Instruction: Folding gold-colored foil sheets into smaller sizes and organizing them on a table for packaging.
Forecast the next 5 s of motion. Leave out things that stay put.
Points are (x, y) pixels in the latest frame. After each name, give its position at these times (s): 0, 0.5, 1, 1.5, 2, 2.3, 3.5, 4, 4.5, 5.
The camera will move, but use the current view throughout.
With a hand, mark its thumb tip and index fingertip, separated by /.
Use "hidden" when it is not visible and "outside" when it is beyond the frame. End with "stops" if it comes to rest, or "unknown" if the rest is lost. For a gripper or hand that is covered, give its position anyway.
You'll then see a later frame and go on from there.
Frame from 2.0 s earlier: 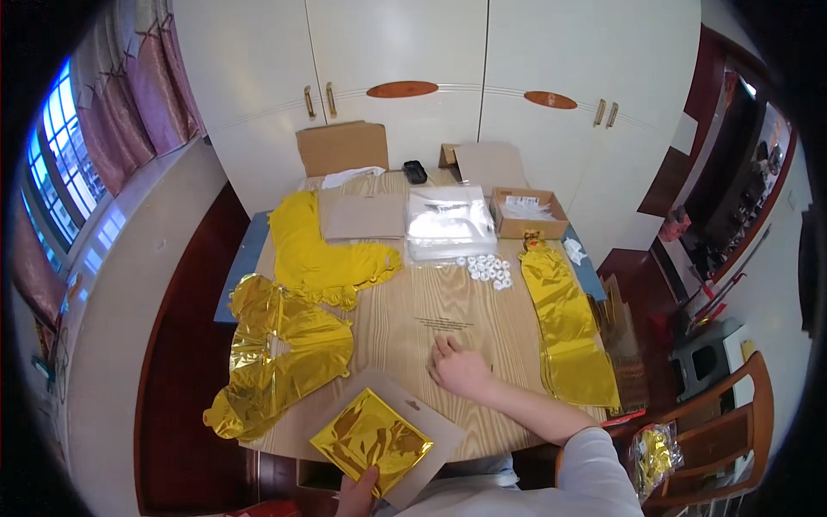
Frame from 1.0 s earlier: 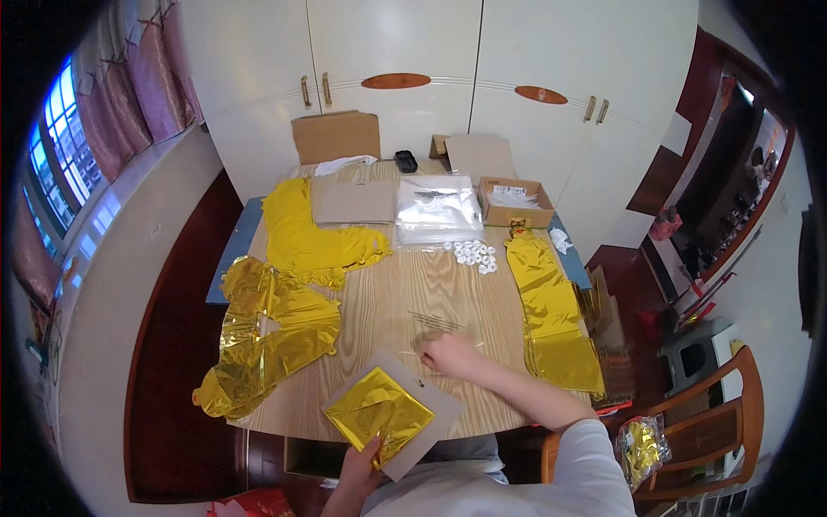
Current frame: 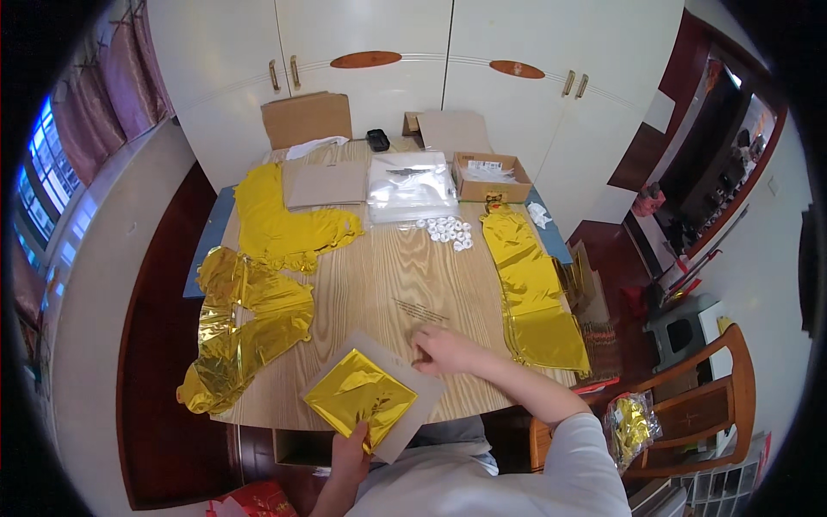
clear plastic bag with printed warning: (416, 327) (412, 323) (411, 323) (414, 324) (410, 326) (412, 327) (412, 332) (413, 338) (408, 340) (408, 347)
left hand: (361, 421)/(364, 414) (365, 420)/(367, 414) (368, 422)/(369, 416) (371, 421)/(373, 414) (370, 421)/(371, 415) (369, 421)/(372, 415) (374, 426)/(374, 422) (376, 426)/(381, 425) (380, 420)/(384, 415) (384, 420)/(388, 416)
right hand: (420, 366)/(420, 348) (404, 361)/(403, 335) (400, 360)/(400, 350) (399, 358)/(399, 352) (410, 364)/(400, 337) (403, 357)/(402, 345) (397, 354)/(402, 350) (400, 358)/(404, 354) (399, 367)/(397, 361) (401, 379)/(399, 373)

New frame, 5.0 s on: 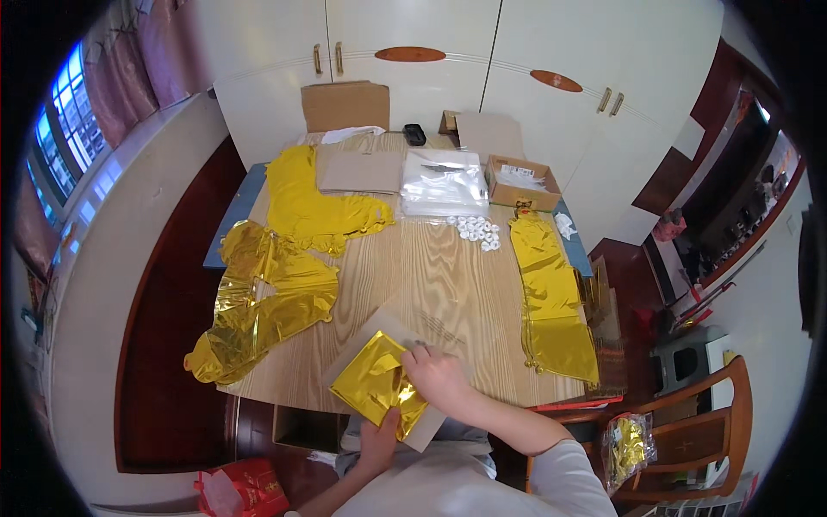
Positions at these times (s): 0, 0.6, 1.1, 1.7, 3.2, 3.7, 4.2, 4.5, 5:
folded gold foil on cardboard backing: (386, 379) (382, 378) (383, 377) (387, 379) (389, 393) (394, 382) (396, 380) (401, 379) (403, 366)
clear plastic bag with printed warning: (428, 339) (417, 336) (421, 339) (425, 351) (396, 380) (397, 376) (398, 375) (403, 374) (404, 364)
left hand: (394, 409)/(398, 405) (387, 408)/(389, 403) (389, 407)/(392, 403) (396, 411)/(399, 410) (387, 430)/(395, 428) (386, 428)/(393, 432) (389, 427)/(398, 427) (387, 429)/(400, 425) (396, 428)/(408, 422)
right hand: (417, 370)/(416, 363) (425, 380)/(426, 375) (428, 390)/(429, 386) (403, 374)/(404, 368) (398, 408)/(396, 400) (401, 417)/(397, 407) (405, 428)/(400, 412) (409, 431)/(405, 416) (411, 411)/(407, 398)

